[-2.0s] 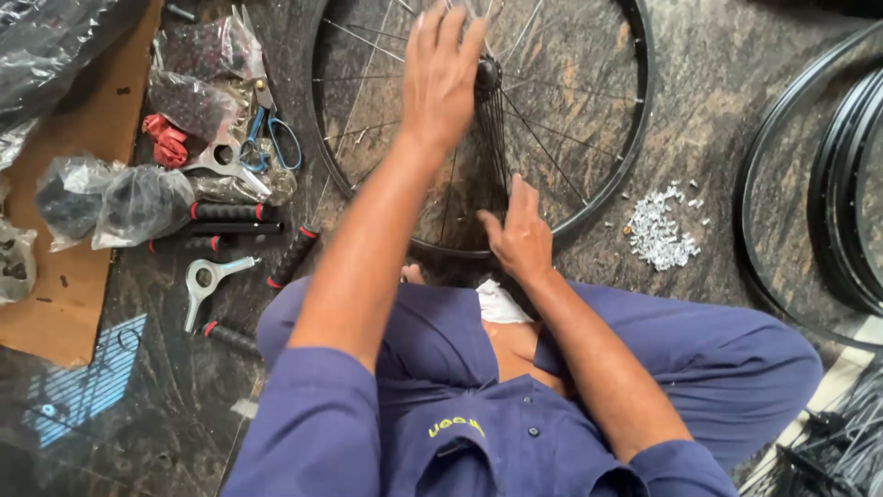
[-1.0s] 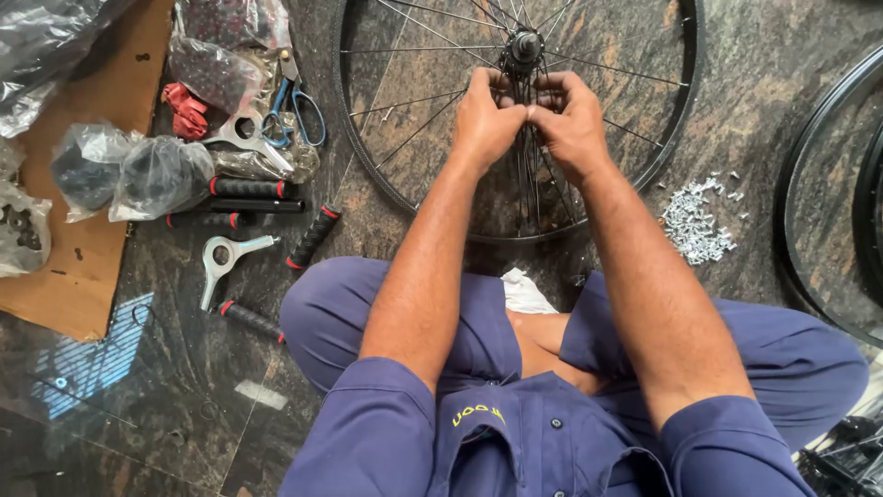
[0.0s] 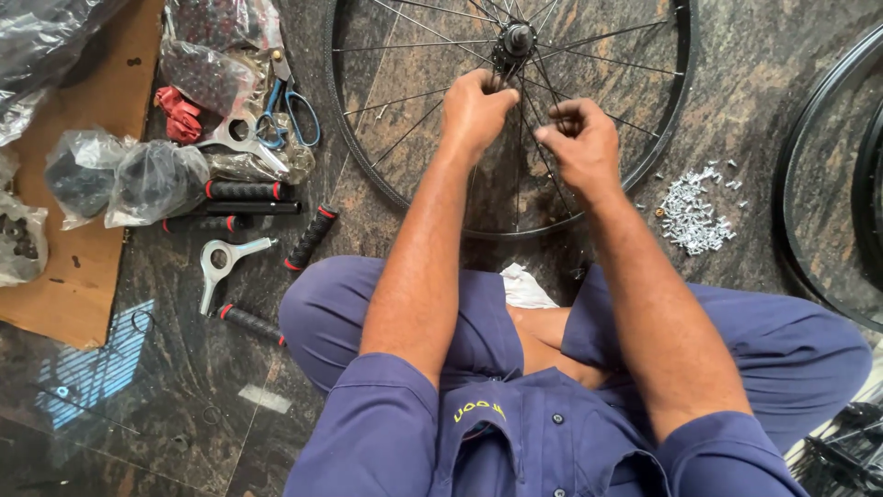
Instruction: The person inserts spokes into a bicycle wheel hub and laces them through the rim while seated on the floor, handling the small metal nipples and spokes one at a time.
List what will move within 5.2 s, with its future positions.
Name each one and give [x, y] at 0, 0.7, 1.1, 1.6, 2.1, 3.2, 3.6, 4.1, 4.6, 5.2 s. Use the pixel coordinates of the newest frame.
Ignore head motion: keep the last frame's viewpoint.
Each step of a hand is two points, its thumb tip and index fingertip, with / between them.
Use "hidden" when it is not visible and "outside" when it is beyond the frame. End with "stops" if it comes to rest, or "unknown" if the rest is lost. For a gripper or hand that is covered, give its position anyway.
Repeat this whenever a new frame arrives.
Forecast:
black spoked bicycle wheel: [512, 64] [509, 88] [497, 96] [500, 110] [501, 108] [489, 103] [490, 106] [490, 109] [481, 109] [478, 115]
handful of silver spoke nipples: hidden hidden hidden hidden hidden [684, 229] [711, 238] [677, 242] [627, 249] hidden
left hand: [513, 97]/[497, 90] [544, 146]/[504, 121] [559, 148]/[556, 154] [571, 162]/[548, 168] [578, 168]/[559, 171] [590, 206]/[574, 198] [591, 200]/[575, 197] [600, 198]/[581, 195] [600, 190]/[580, 185] [596, 191]/[576, 186]
right hand: [540, 135]/[552, 118] [566, 208]/[559, 202] [557, 229]/[550, 229] [651, 236]/[691, 194] [665, 222]/[678, 213] [674, 236]/[680, 228] [717, 211]/[719, 209] [682, 233]/[683, 220] [620, 224]/[623, 216] [604, 222]/[609, 214]

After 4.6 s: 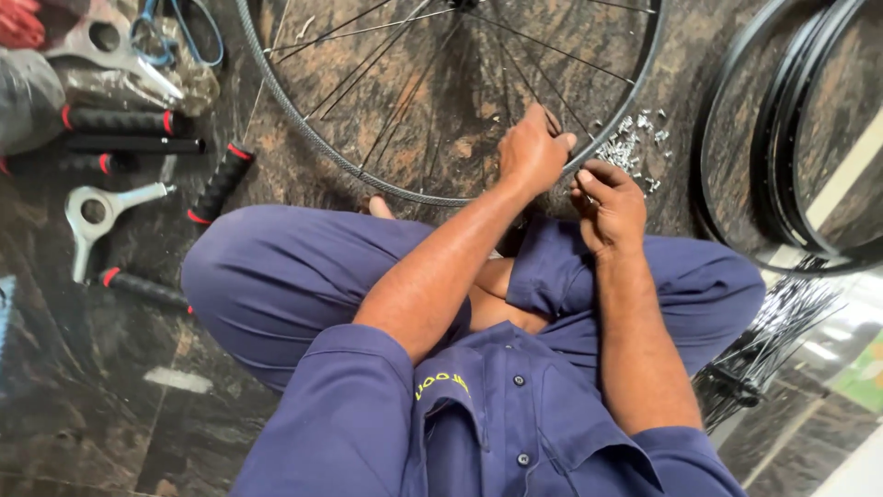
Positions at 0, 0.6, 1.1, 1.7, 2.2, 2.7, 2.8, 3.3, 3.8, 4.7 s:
black spoked bicycle wheel: [450, 28] [444, 36] [448, 35] [458, 19] [467, 3] [472, 6] [471, 6] [469, 11] stops
left hand: [571, 136]/[551, 130] [567, 137]/[546, 131] [566, 139]/[550, 131] [572, 146]/[543, 130] [559, 160]/[561, 158] [571, 157]/[564, 153] [572, 154]/[563, 153] [562, 153]/[555, 154] stops
right hand: [585, 173]/[588, 165] [570, 170]/[575, 162] [573, 170]/[576, 162] [570, 167]/[569, 161] [568, 168]/[567, 162] [568, 170]/[568, 162] [567, 173]/[568, 162] [570, 184]/[568, 165] [573, 178]/[566, 160] [565, 179]/[564, 161]

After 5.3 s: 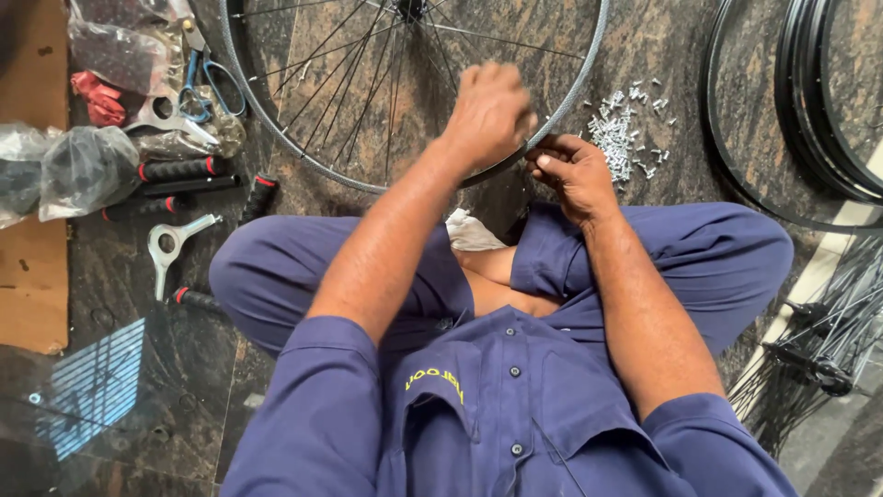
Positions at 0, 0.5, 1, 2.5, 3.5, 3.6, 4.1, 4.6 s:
black spoked bicycle wheel: [413, 28] [418, 27] [412, 27] [394, 36] [389, 14] [388, 12] [388, 12] [399, 6]
left hand: [530, 114]/[520, 103] [478, 126]/[462, 126] [519, 127]/[510, 123] [519, 102]/[510, 95] [530, 95]/[508, 86] [528, 95]/[507, 83] [533, 94]/[508, 89] [523, 98]/[529, 86]
right hand: [542, 157]/[538, 142] [544, 151]/[539, 136] [556, 123]/[563, 109] [538, 127]/[543, 122] [541, 122]/[545, 116] [542, 122]/[547, 116] [557, 106]/[546, 107] [548, 96]/[549, 99]

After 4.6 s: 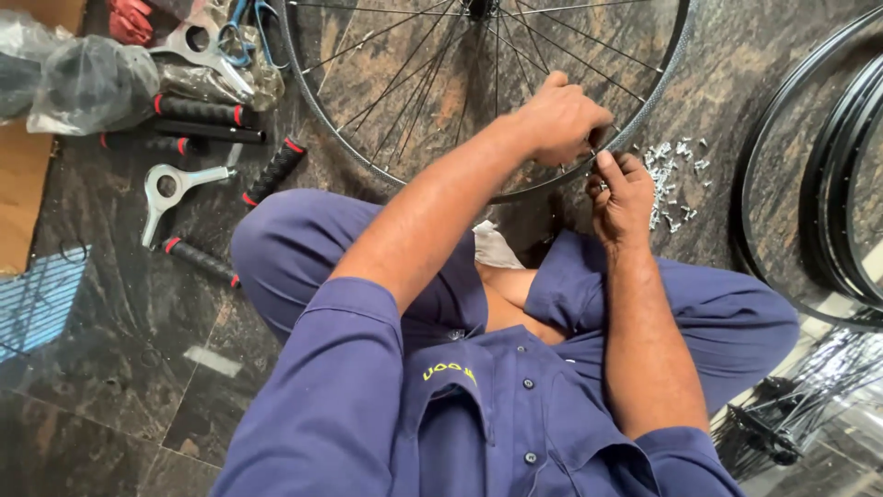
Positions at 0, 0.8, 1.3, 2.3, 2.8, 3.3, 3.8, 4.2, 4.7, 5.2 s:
black spoked bicycle wheel: [484, 25] outside outside [495, 0] [505, 0] outside outside [494, 2] [448, 28] [430, 23]
handful of silver spoke nipples: [604, 186] [605, 181] [606, 182] [618, 177] [620, 179] [618, 181] [616, 175] [615, 174] [616, 151] [587, 194]
left hand: [577, 148]/[585, 138] [594, 140]/[592, 136] [595, 142]/[592, 137] [494, 64]/[498, 37] [477, 55]/[479, 56] [487, 66]/[482, 60] [531, 87]/[506, 84] [551, 143]/[529, 130] [563, 139]/[552, 138] [552, 128]/[540, 127]
right hand: [604, 154]/[601, 156] [607, 149]/[602, 153] [606, 149]/[602, 153] [621, 145]/[617, 154] [623, 145]/[619, 153] [619, 146]/[616, 152] [616, 142]/[614, 148] [613, 139]/[609, 146] [619, 130]/[615, 128] [589, 159]/[584, 164]

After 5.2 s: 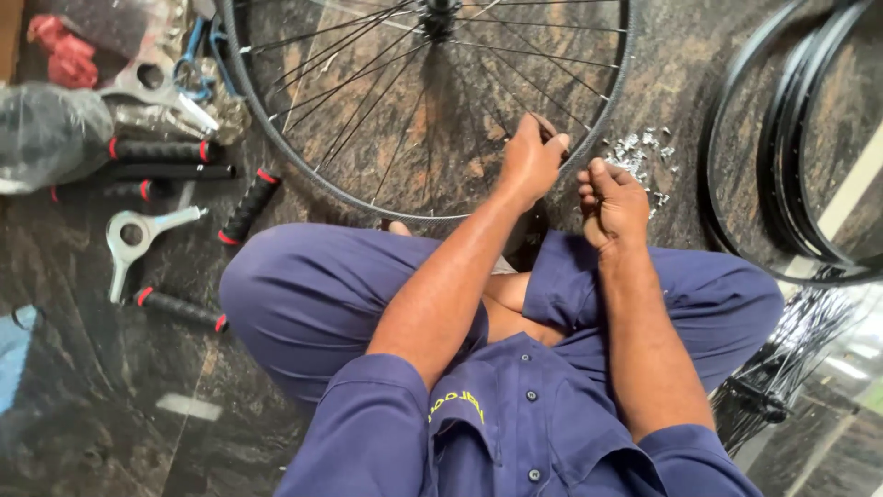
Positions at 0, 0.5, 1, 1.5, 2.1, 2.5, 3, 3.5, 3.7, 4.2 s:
black spoked bicycle wheel: [432, 36] [433, 45] [433, 51] [435, 50] [438, 36] [443, 22] stops
left hand: [564, 135]/[550, 135] [563, 132]/[549, 132] [561, 135]/[549, 134] [561, 135]/[550, 133] [564, 138]/[551, 131] [567, 150]/[578, 132] [575, 137]/[589, 116] stops
right hand: [598, 163]/[593, 167] [585, 163]/[585, 156] [578, 165]/[583, 156] [573, 164]/[576, 156] [577, 153]/[576, 142] [577, 157]/[579, 148] stops

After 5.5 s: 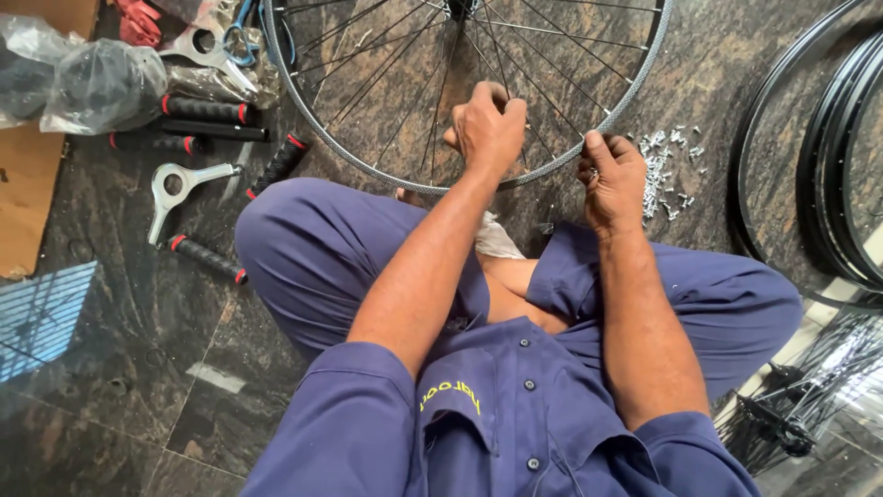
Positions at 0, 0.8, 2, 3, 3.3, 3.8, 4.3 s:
black spoked bicycle wheel: [465, 22] [440, 41] [444, 52] [438, 54] [427, 47] [440, 41] [441, 31]
handful of silver spoke nipples: [593, 174] [613, 192] hidden hidden hidden hidden hidden
left hand: [522, 108]/[511, 102] [573, 130]/[560, 127] [573, 129]/[561, 124] [571, 116]/[569, 112] [549, 144]/[563, 123] [567, 130]/[581, 110] [571, 125]/[580, 114]
right hand: [594, 135]/[591, 146] [617, 170]/[617, 161] [591, 156]/[608, 151] [578, 155]/[586, 146] [567, 155]/[576, 148] [574, 150]/[583, 144] [573, 150]/[584, 141]

